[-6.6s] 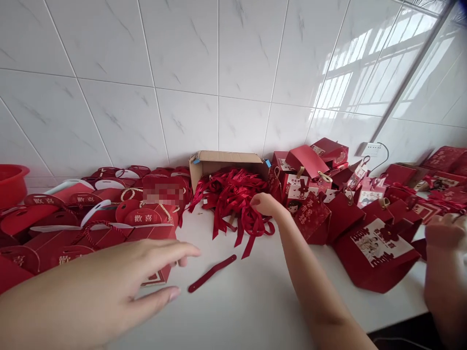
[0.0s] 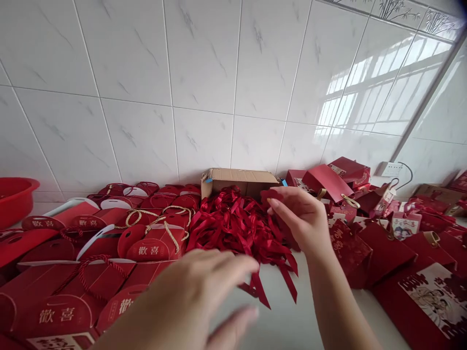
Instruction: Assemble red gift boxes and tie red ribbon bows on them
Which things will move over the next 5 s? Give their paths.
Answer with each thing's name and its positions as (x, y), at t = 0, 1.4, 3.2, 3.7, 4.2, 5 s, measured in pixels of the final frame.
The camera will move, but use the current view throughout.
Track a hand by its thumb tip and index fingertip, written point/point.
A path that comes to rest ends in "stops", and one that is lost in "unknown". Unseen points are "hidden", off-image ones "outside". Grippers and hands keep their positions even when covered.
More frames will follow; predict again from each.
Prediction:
plain red triangular gift bag: hidden outside outside outside outside (284, 262)
red leather handle strap: (276, 209) (264, 319) hidden hidden hidden (347, 299)
left hand: (248, 311)/(261, 286) (237, 300)/(261, 325) unknown
right hand: (272, 205)/(271, 194) (276, 308)/(259, 318) unknown

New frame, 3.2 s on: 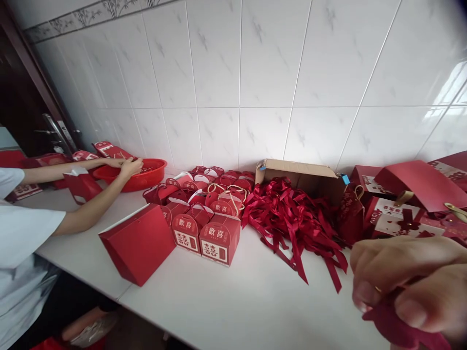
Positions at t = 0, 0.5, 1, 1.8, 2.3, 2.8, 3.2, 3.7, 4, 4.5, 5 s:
plain red triangular gift bag: (139, 243) (139, 243) (216, 247) (318, 221) (303, 224) (307, 226) (314, 219) (316, 214) (313, 210) (288, 244) (284, 247)
red leather handle strap: (398, 326) hidden hidden (352, 226) (325, 218) (321, 221) (316, 229) (310, 221) (280, 206) (279, 221) (273, 218)
small gold fastener pin: (378, 289) hidden hidden hidden (328, 204) (322, 205) (318, 206) (335, 207) (335, 208) (303, 241) (299, 248)

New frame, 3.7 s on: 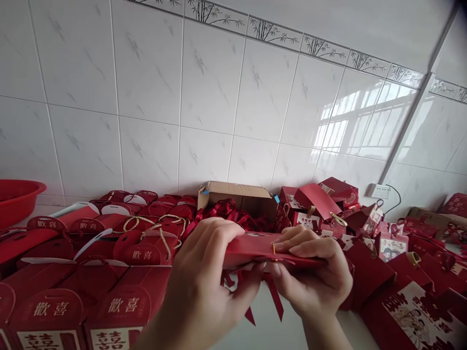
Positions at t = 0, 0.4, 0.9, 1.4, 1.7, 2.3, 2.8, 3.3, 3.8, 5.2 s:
plain red triangular gift bag: (259, 253) (256, 249) (232, 304) (227, 310) (228, 317) (242, 289) (256, 275) (258, 255) (258, 256) (245, 269)
red leather handle strap: (252, 272) (218, 260) (213, 291) (206, 285) (215, 285) (232, 279) (241, 295) (258, 335) (260, 334) (254, 324)
small gold fastener pin: (274, 249) (274, 249) (246, 307) (242, 319) (233, 318) hidden hidden hidden hidden hidden
left hand: (254, 256)/(246, 235) (220, 259)/(210, 261) (206, 265)/(197, 230) (174, 254)/(174, 241) (199, 242)/(199, 242) (234, 261)/(248, 259) (249, 275)/(267, 282) (239, 290)/(278, 311) (245, 294)/(277, 311) (248, 299)/(247, 296)
right hand: (271, 260)/(295, 261) (268, 267)/(290, 263) (246, 326)/(270, 320) (245, 329)/(265, 324) (236, 321)/(252, 313) (254, 306)/(269, 304) (261, 297)/(275, 293) (273, 296)/(282, 297) (274, 291)/(285, 295) (271, 295)/(290, 311)

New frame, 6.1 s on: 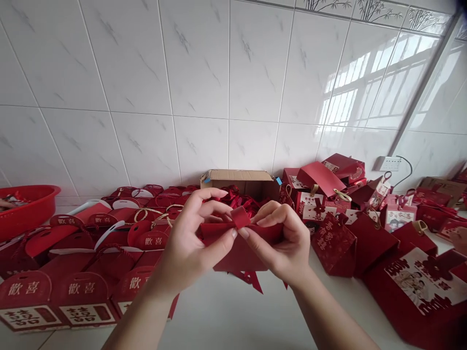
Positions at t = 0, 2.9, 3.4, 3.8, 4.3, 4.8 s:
red gift box with rounded flaps: (142, 289) (142, 289) (142, 289) (142, 289) (173, 294) (195, 324)

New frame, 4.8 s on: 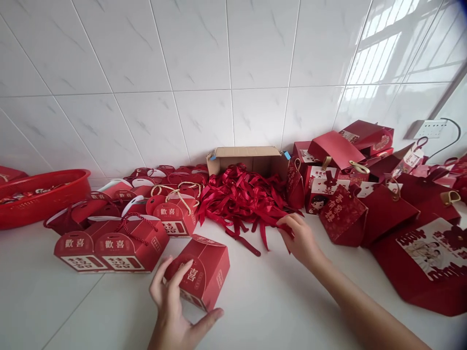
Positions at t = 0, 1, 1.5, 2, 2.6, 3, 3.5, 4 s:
red gift box with rounded flaps: (199, 273) (216, 256) (217, 250) (219, 251) (220, 253) (221, 254) (220, 253) (217, 254)
long red satin ribbon: (286, 236) (295, 239) (304, 241) (268, 248) (264, 250) (263, 250) (260, 250) (260, 254)
left hand: (211, 295)/(187, 260) (207, 275)/(198, 240) (215, 241)/(216, 222) (218, 246)/(225, 224) (217, 249)/(225, 224) (218, 249)/(226, 226) (219, 246)/(228, 230) (215, 221)/(225, 228)

